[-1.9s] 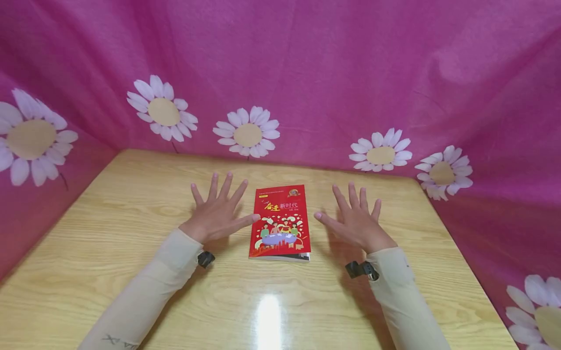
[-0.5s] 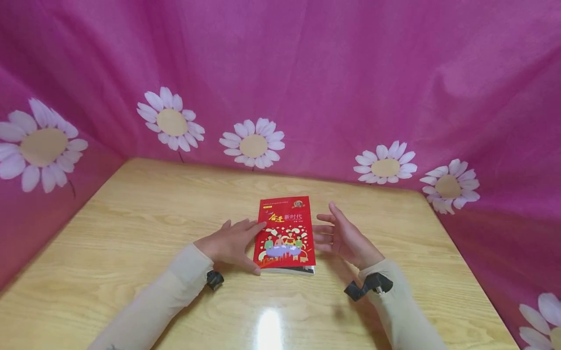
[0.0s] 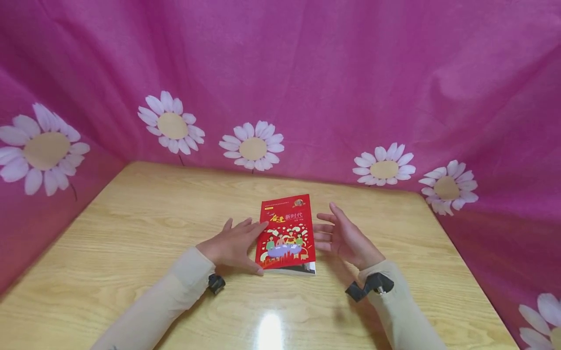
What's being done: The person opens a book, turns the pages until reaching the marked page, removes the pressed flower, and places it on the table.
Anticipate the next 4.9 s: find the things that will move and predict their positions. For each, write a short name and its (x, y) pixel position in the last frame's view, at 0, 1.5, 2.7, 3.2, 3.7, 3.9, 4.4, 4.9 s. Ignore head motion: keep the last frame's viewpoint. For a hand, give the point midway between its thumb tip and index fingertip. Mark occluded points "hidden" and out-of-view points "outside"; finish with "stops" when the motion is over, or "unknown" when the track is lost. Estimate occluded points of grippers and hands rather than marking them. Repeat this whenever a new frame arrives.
red-covered paperback book: (286, 232) (267, 231) (264, 234) (268, 236) stops
left hand: (270, 244) (227, 209) (248, 236) unknown
right hand: (323, 207) (260, 220) (273, 232) (301, 227) (301, 228) (302, 228) (305, 221) (312, 204)

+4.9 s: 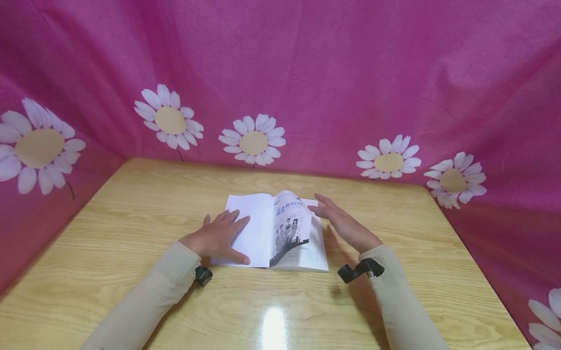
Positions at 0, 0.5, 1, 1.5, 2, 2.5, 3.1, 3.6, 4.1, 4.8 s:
right hand: (315, 199) (314, 198) (286, 219) (267, 228) (259, 239) (258, 241) (283, 224) (306, 222) (305, 225) (304, 220)

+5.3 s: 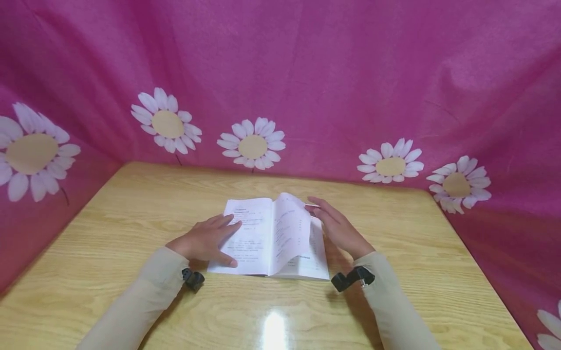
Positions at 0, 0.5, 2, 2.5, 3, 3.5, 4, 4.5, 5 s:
left hand: (244, 239) (244, 239) (241, 232) (232, 224) (230, 204) (237, 205) (246, 225) (247, 235) (245, 239)
right hand: (311, 203) (310, 204) (270, 237) (266, 240) (266, 241) (261, 242) (259, 243) (263, 241) (296, 226)

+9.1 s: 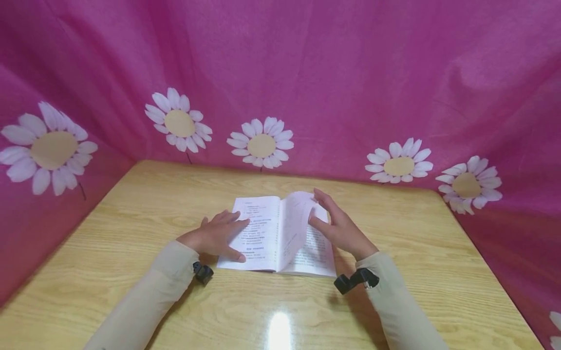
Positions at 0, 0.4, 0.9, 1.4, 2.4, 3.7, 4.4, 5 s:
right hand: (312, 201) (307, 205) (283, 231) (279, 233) (271, 244) (269, 247) (269, 247) (278, 237)

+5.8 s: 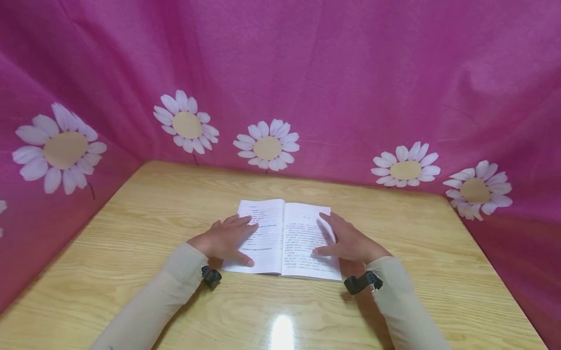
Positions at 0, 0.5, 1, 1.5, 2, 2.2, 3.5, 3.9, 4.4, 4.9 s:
right hand: (319, 229) (318, 232) (316, 234) (316, 231) (316, 231) (315, 230) (317, 215) (325, 203) (321, 208) (320, 209)

